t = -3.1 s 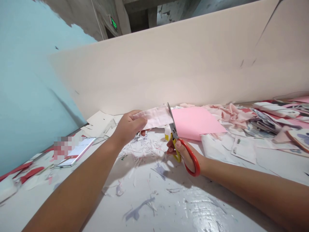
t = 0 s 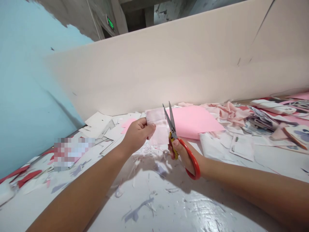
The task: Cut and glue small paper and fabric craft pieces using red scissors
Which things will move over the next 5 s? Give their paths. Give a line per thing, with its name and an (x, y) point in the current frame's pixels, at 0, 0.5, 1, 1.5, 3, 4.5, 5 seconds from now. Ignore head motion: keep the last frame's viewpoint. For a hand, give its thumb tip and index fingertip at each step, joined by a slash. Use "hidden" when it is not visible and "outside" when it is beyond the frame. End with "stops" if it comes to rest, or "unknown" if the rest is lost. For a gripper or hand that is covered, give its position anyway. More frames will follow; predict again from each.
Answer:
pale pink floral craft piece: (157, 126) (162, 128) (155, 124) (98, 130) (160, 126) (157, 124) (158, 125)
left hand: (155, 125)/(152, 131) (159, 127)/(157, 133) (149, 120)/(148, 122) (105, 125)/(99, 126) (158, 126)/(158, 128) (155, 124)/(153, 130) (156, 125)/(152, 133)
right hand: (172, 141)/(173, 154) (173, 143)/(174, 156) (173, 141)/(171, 151) (170, 143)/(172, 154) (170, 146)/(172, 156) (169, 147)/(167, 153) (170, 144)/(172, 157)

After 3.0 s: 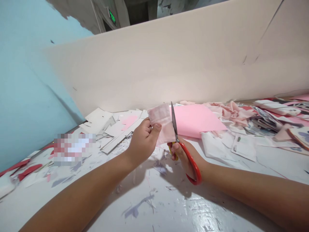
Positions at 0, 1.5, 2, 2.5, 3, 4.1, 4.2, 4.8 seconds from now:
left hand: (161, 123)/(160, 125) (157, 121)/(155, 127) (159, 122)/(154, 130) (158, 122)/(155, 129) (158, 121)/(156, 126) (156, 120)/(154, 125) (155, 120)/(153, 126) (159, 123)/(157, 129)
right hand: (172, 143)/(174, 154) (172, 145)/(168, 151) (173, 142)/(174, 155) (172, 142)/(174, 156) (171, 141)/(176, 157) (170, 144)/(169, 151) (172, 145)/(168, 150) (176, 141)/(171, 150)

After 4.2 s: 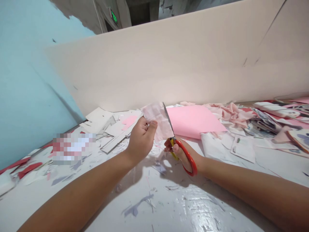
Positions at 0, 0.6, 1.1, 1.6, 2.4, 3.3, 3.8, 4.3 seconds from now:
red and yellow handled scissors: (174, 139) (176, 138) (178, 136) (179, 136) (182, 133) (180, 137) (182, 132) (184, 129)
pale pink floral craft piece: (158, 121) (162, 125) (166, 130) (166, 130) (166, 137) (162, 143) (169, 144) (170, 147)
left hand: (156, 120)/(154, 126) (159, 123)/(158, 129) (163, 129)/(161, 135) (164, 129)/(162, 135) (162, 130)/(162, 136) (164, 138)/(165, 138) (171, 142)/(169, 143) (171, 142)/(172, 143)
right hand: (172, 145)/(168, 150) (176, 142)/(171, 150) (177, 139)/(176, 155) (175, 138)/(179, 155) (179, 135)/(174, 145) (171, 140)/(171, 148) unknown

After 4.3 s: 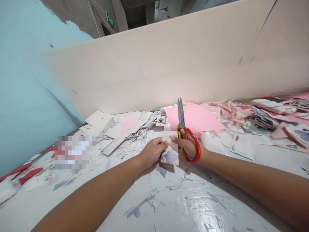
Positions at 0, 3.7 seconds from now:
pale pink floral craft piece: (170, 148) (158, 129)
left hand: (171, 143)/(171, 143) (155, 124)/(154, 131)

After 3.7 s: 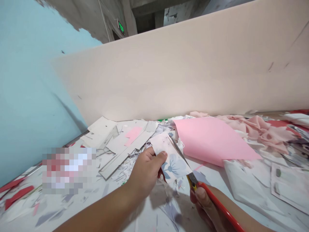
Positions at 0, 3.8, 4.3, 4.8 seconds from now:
pale pink floral craft piece: (170, 158) (174, 164) stops
left hand: (166, 151)/(165, 160) (171, 157)/(170, 165) stops

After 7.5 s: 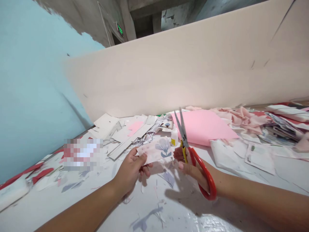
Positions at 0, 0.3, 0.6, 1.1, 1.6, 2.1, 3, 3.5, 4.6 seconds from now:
red and yellow handled scissors: hidden (183, 148) (183, 145) (179, 152) (178, 148) (177, 150) stops
pale pink floral craft piece: (155, 152) (155, 153) (152, 151) (147, 147) (147, 149) (149, 151) stops
left hand: (148, 152)/(146, 154) (147, 153)/(145, 155) (144, 152)/(142, 153) (140, 151)/(139, 147) (143, 151)/(140, 149) (145, 153)/(141, 150) (145, 155)/(143, 152) stops

